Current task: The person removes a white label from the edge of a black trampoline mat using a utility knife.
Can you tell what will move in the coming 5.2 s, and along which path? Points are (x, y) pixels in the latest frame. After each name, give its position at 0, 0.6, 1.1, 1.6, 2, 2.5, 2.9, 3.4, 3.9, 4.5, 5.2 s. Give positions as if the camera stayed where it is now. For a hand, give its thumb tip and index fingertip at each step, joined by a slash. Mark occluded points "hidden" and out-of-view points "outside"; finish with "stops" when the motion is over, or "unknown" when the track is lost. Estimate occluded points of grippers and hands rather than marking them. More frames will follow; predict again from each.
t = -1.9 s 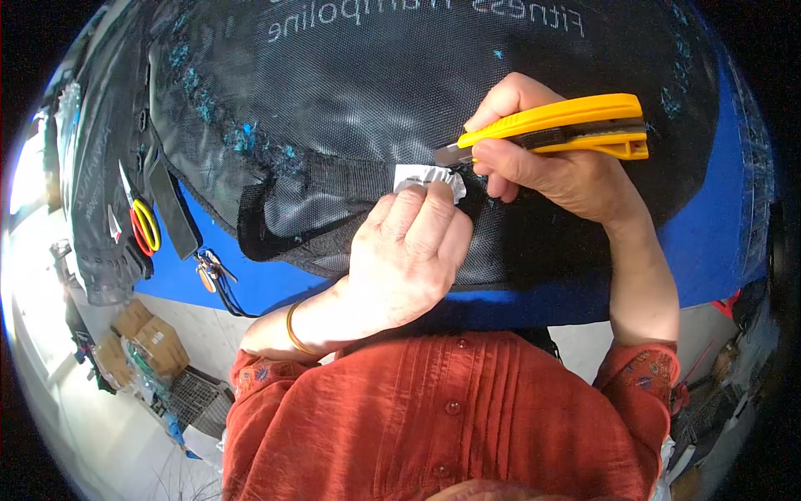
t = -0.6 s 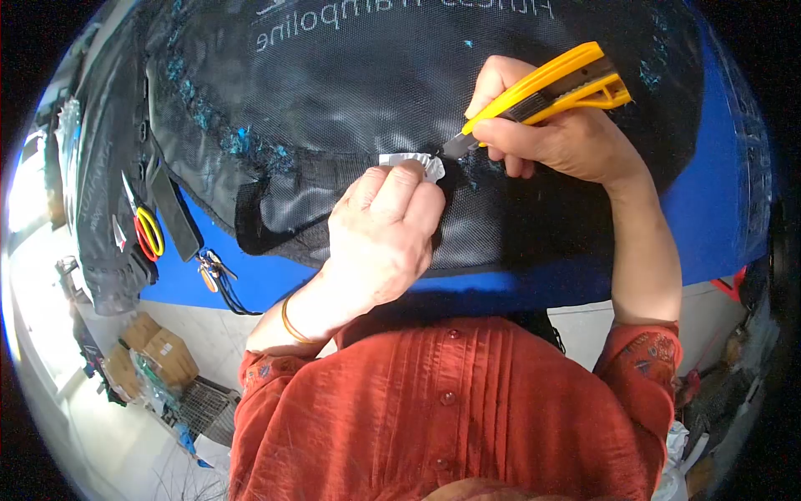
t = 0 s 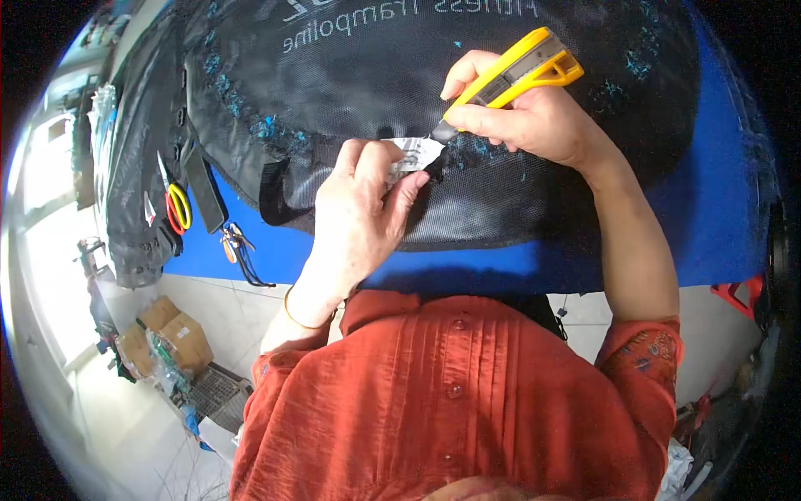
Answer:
yellow utility knife: (511, 80) (507, 88) (497, 85) (484, 90) (458, 97) (455, 99) (462, 91) (461, 96) (471, 91) (485, 86) (503, 91)
left hand: (421, 176)/(399, 160) (406, 192)/(407, 181) (399, 190)/(406, 169) (422, 185)/(422, 168) (429, 192)/(421, 192) (428, 192)/(420, 192) (428, 191)/(422, 187) (425, 192)/(421, 182) (426, 190)/(418, 189) (425, 190)/(417, 185) (421, 191)/(431, 159)
right hand: (453, 117)/(461, 110) (457, 97)/(451, 97) (459, 82)/(454, 88) (456, 83)/(444, 88) (433, 94)/(425, 96) (435, 96)/(428, 95) (441, 88)/(434, 91) (437, 101)/(425, 101) (447, 100)/(444, 101) (462, 100)/(457, 97) (478, 101)/(471, 110)

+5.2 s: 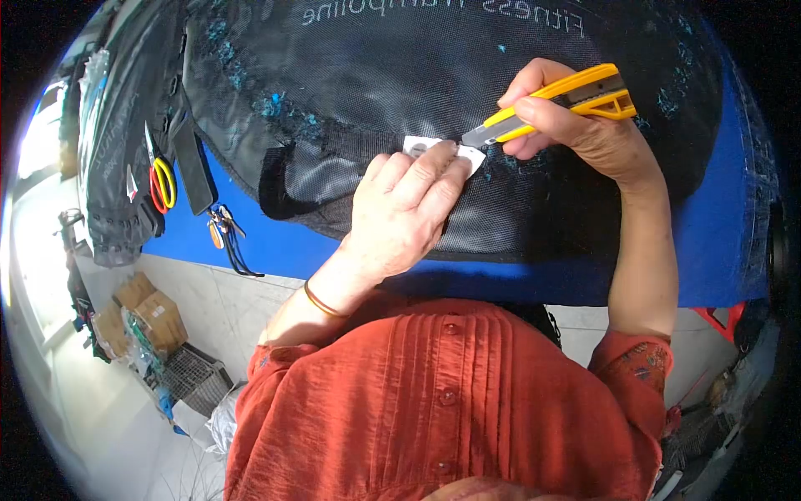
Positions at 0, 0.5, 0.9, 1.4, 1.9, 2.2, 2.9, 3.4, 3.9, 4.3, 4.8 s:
yellow utility knife: (551, 106) (551, 102) (539, 103) (543, 109) (552, 108) (552, 104) (532, 110) (529, 111) (546, 110) (557, 113) (560, 110)
left hand: (440, 192)/(459, 161) (444, 198)/(448, 173) (443, 197)/(446, 176) (434, 187)/(438, 181) (454, 185)/(440, 184) (454, 187)/(447, 171) (455, 193)/(457, 175) (456, 193)/(457, 175) (459, 190)/(452, 177) (451, 185)/(445, 177) (458, 189)/(447, 170)
right hand: (525, 112)/(513, 119) (521, 102)/(511, 102) (510, 116)/(501, 110) (512, 117)/(506, 116) (526, 123)/(502, 112) (528, 112)/(504, 106) (508, 104)/(486, 102) (505, 127)/(481, 114) (518, 113)/(501, 116) (527, 117)/(516, 121) (525, 111)/(520, 120)

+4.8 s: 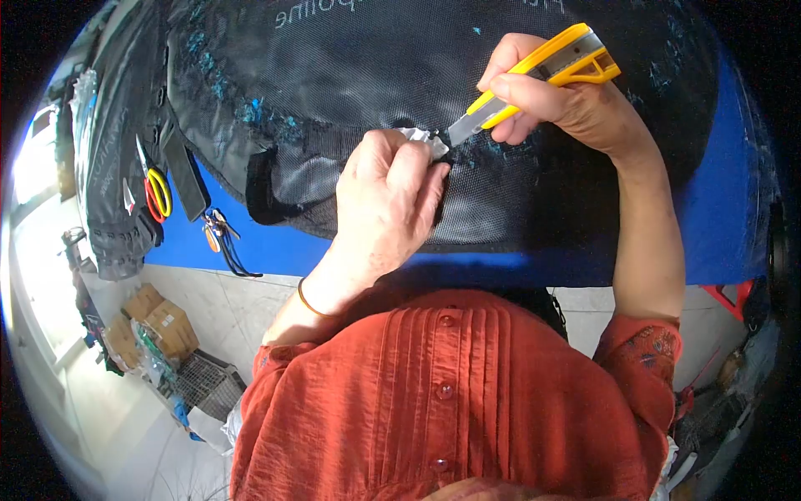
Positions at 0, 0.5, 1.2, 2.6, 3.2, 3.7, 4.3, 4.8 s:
yellow utility knife: (536, 80) (539, 80) (540, 81) (547, 93) (518, 107) (533, 96) (519, 114) (530, 99)
left hand: (442, 173)/(427, 155) (422, 156)/(415, 149) (428, 160)/(425, 151) (431, 152)/(416, 141) (426, 145)/(416, 138) stops
right hand: (497, 84)/(495, 96) (495, 80)/(492, 93) (499, 82)/(491, 92) (516, 108)/(501, 104) (487, 129)/(478, 113) (502, 107)/(495, 99) (486, 134)/(476, 115) (498, 114)/(487, 102)

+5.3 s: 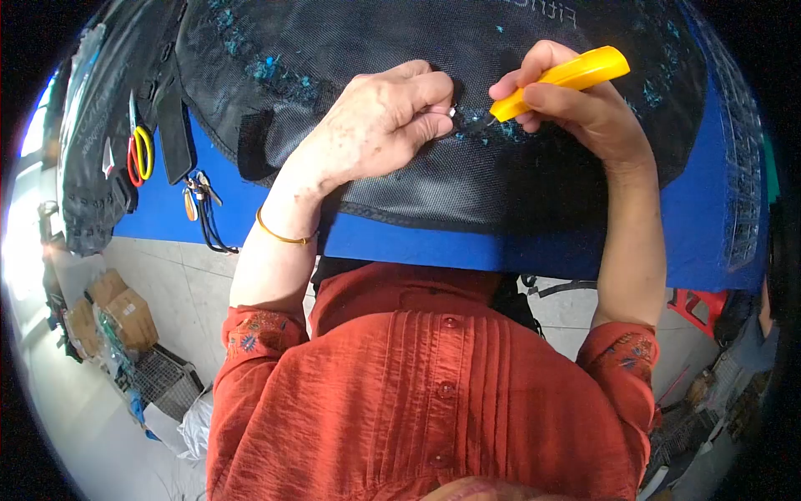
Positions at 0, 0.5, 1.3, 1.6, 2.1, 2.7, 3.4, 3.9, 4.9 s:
yellow utility knife: (556, 86) (545, 96) (550, 87) (556, 85) (562, 87) (537, 93) (568, 95) (588, 69) (578, 120)
right hand: (528, 94)/(516, 87) (518, 114)/(512, 97) (523, 97)/(514, 86) (530, 93)/(520, 85) (543, 93)/(527, 82) (512, 107)/(501, 93) (561, 126)/(542, 83) (587, 85)/(565, 51) (537, 84)/(534, 83)

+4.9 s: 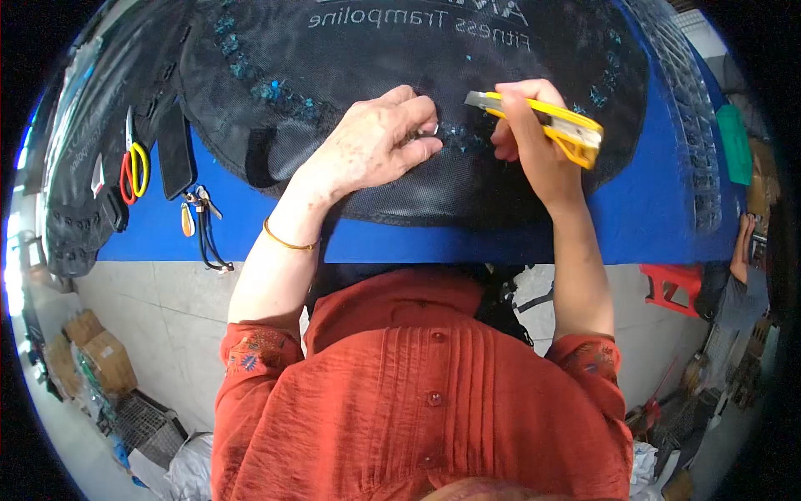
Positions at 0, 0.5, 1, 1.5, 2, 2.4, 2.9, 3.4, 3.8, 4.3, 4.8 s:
yellow utility knife: (538, 120) (517, 183) (516, 194) (481, 223) (487, 223) (480, 223) (542, 191) (550, 168) (517, 135) (509, 137) (511, 151)
right hand: (505, 96)/(502, 98) (480, 172)/(483, 142) (477, 216)/(481, 176) (452, 245)/(454, 214) (455, 243)/(459, 209) (452, 242)/(449, 221) (512, 191)/(518, 148) (540, 158)/(530, 142) (497, 110)/(491, 129) (484, 120)/(482, 129) (480, 137)/(485, 142)

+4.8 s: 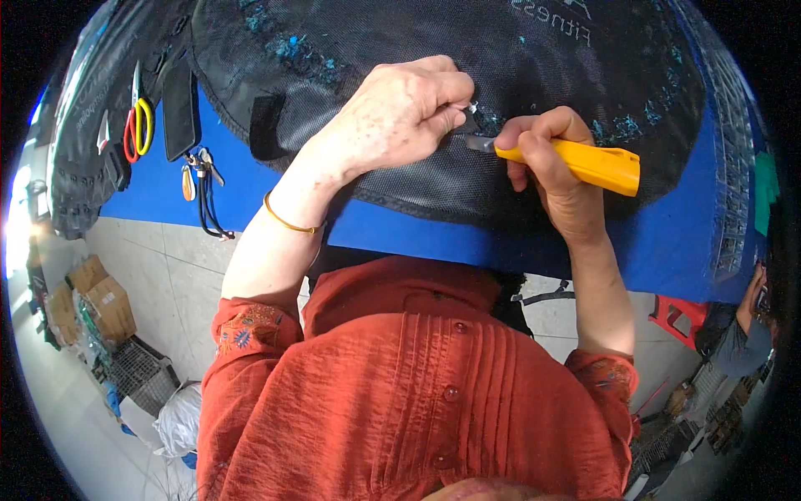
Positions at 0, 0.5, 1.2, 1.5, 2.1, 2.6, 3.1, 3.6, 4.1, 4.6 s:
yellow utility knife: (558, 159) (567, 150) (559, 150) (555, 146) (559, 149) (569, 155) (556, 149) (556, 148) (571, 147) (578, 144)
right hand: (526, 137)/(531, 141) (542, 125)/(542, 129) (530, 127)/(532, 131) (516, 123)/(524, 127) (528, 127)/(533, 131) (544, 130)/(544, 134) (525, 128)/(529, 130) (518, 125)/(525, 129) (544, 120)/(544, 124) (556, 115)/(551, 122)

